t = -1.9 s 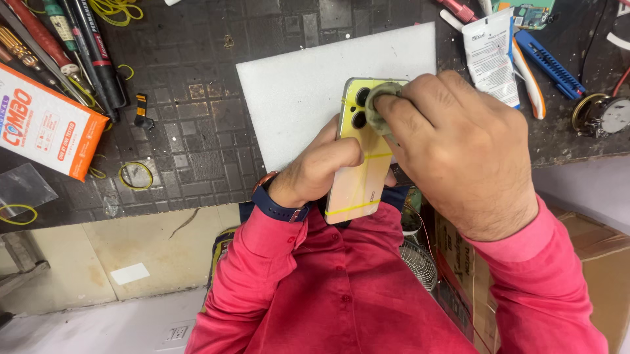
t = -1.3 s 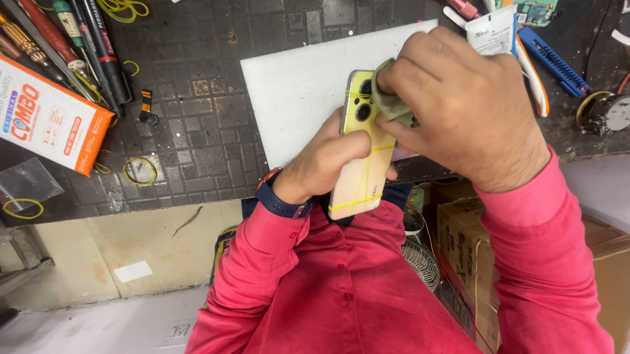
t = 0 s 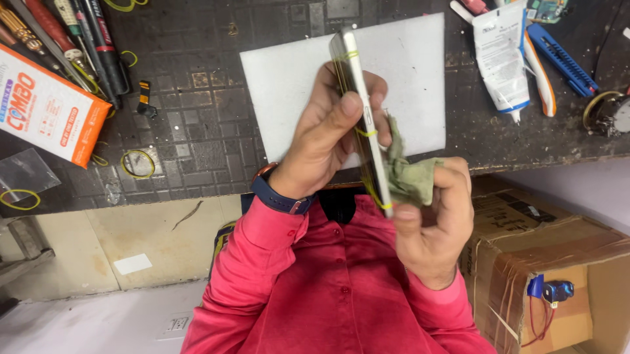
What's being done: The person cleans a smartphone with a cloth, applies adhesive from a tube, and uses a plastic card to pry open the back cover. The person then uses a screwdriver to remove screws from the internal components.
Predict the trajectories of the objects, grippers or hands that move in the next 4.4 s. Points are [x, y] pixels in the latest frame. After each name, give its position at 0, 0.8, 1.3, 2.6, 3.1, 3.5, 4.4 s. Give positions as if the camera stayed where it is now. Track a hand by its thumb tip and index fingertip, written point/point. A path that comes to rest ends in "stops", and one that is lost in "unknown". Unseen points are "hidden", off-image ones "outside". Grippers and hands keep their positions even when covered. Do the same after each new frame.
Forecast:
pale gold smartphone wrapped in yellow rubber bands: [363, 123] [362, 133] [364, 137] [365, 135] [359, 132] [350, 133] [358, 148]
green cleaning cloth: [411, 175] [432, 168] [462, 174] [389, 198] [395, 222] [424, 192] [399, 176]
left hand: [351, 99]/[363, 76] [334, 94]/[388, 93] [338, 109]/[389, 100] [303, 97]/[384, 91] [305, 78]/[380, 85] [288, 66]/[385, 82] [300, 77]/[400, 91]
right hand: [397, 202]/[414, 173] [451, 174]/[439, 171] [500, 192]/[480, 168] [380, 193]/[391, 188] [385, 215]/[396, 217] [407, 196]/[421, 178] [373, 179]/[368, 160]

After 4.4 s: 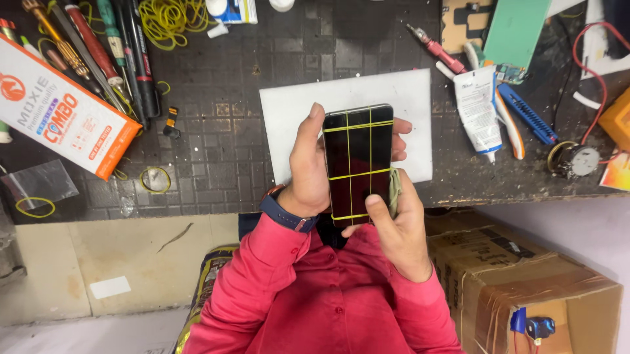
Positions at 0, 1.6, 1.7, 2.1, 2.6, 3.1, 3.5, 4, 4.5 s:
green cleaning cloth: [396, 192] hidden hidden hidden hidden hidden hidden [392, 79] [392, 79]
white and blue adhesive tube: [478, 111] [478, 111] [478, 111] [478, 111] [478, 111] [478, 111] [478, 111] [478, 111] [484, 87]
left hand: [312, 104]/[395, 118] [350, 106]/[382, 124] [350, 105]/[383, 124] [351, 100]/[384, 119] [357, 96]/[389, 114] [355, 89]/[387, 107] [355, 86]/[387, 102] [354, 87]/[390, 75] [371, 97]/[384, 95]

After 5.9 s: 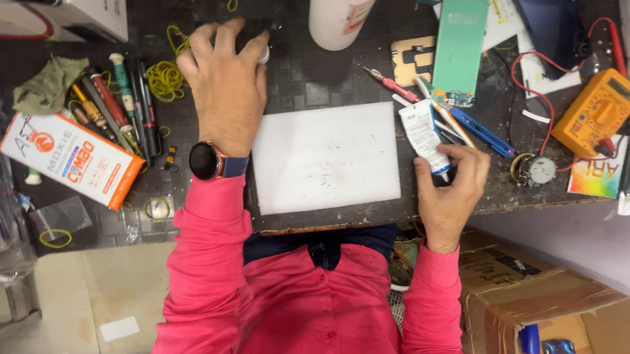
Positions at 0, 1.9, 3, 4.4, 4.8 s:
white and blue adhesive tube: [425, 137] [310, 176] [343, 184] [343, 165] [341, 165]
left hand: [257, 68]/[260, 32] [246, 8]/outside [347, 184]/[348, 174] [364, 178]/[347, 158] [364, 177]/[348, 158]
right hand: [418, 160]/[441, 149] [331, 190]/[341, 177] [352, 186]/[368, 171] [402, 166]/[414, 153] [396, 163]/[408, 152]

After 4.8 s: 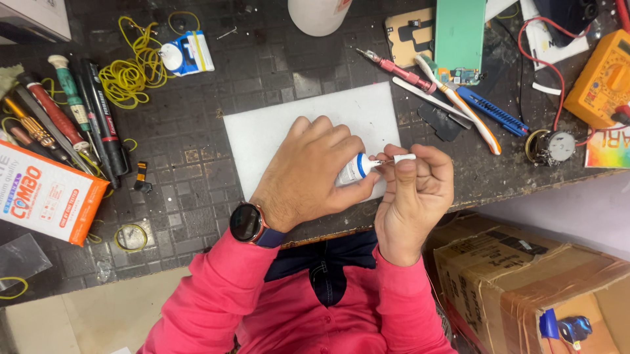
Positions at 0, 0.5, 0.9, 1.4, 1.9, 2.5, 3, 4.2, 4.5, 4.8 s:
white and blue adhesive tube: [348, 170] [348, 170] [349, 171] [348, 169] [348, 168] [343, 169] [215, 95] [140, 36] [46, 48] [53, 61]
small white adhesive tube cap: [405, 158] [401, 158] [399, 159] [397, 162] [384, 163] [377, 153] [233, 56] [170, 23] hidden hidden
left hand: [375, 180]/[354, 160] [373, 180]/[353, 160] [373, 181]/[355, 161] [373, 181]/[356, 159] [372, 178]/[351, 157] [363, 174]/[346, 152] [233, 88]/[197, 76] [167, 46]/[132, 23] [102, 38]/[72, 16] [122, 35]/[82, 9]
right hand: [407, 160]/[417, 146] [403, 160]/[414, 148] [401, 160]/[413, 153] [400, 165]/[412, 161] [385, 162]/[397, 160] [440, 178]/[403, 158] [423, 175]/[393, 173] [405, 169]/[385, 174] stops

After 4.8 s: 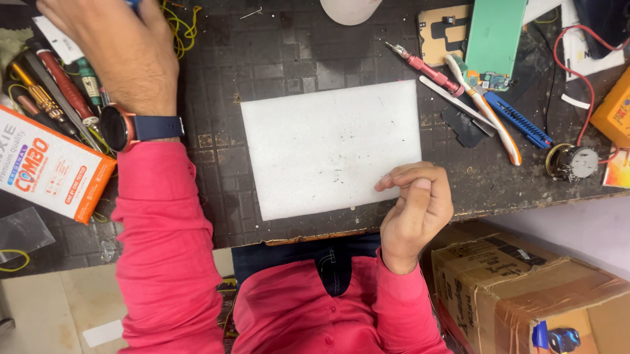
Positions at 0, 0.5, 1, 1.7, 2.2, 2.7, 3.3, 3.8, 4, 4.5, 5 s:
white and blue adhesive tube: [74, 34] [105, 2] [108, 51] stops
dark blue smartphone: [601, 22] [601, 22] [601, 22] [596, 15] [592, 11] [509, 73] [389, 161] [364, 166] stops
white foam pad: [334, 149] [334, 149] [334, 149] [356, 153] [355, 156] [348, 156] [339, 159] stops
left hand: [143, 11]/outside outside/[99, 12] outside [355, 158]/[351, 95] [346, 162]/[350, 106] [356, 147]/[340, 101] [350, 126]/[335, 112] [355, 119]/[333, 113] [364, 150]/[346, 123] [363, 191]/[365, 137] [361, 192]/[367, 137]

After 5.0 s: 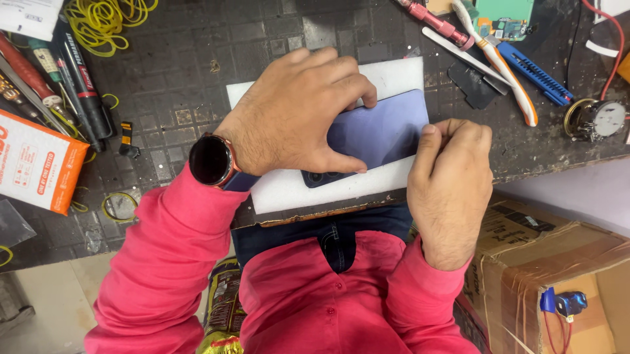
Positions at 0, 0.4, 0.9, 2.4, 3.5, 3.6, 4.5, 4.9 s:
dark blue smartphone: [365, 138] [368, 140] [367, 143] [354, 143] [355, 144] [355, 143] [381, 135] [359, 130]
dark flexible plastic card: [474, 87] [474, 87] [474, 87] [460, 105] [482, 115] [494, 105] [514, 186] [539, 167]
white foam pad: [331, 135] [331, 135] [331, 135] [331, 135] [331, 135] [331, 135] [332, 123] [320, 112]
metal tweezers: [465, 56] [465, 56] [465, 56] [454, 82] [485, 68] stops
left hand: [359, 169]/[364, 105] [359, 169]/[363, 105] [360, 172]/[363, 108] [360, 174]/[380, 98] [360, 175]/[379, 97] [356, 172]/[375, 97] [365, 168]/[390, 89] [354, 166]/[366, 85]
right hand: [433, 127]/[441, 133] [424, 120]/[439, 138] [404, 128]/[436, 130] [422, 157]/[461, 107] [459, 139]/[483, 116] [506, 134]/[501, 127] [576, 184]/[621, 172] [594, 176]/[629, 171]

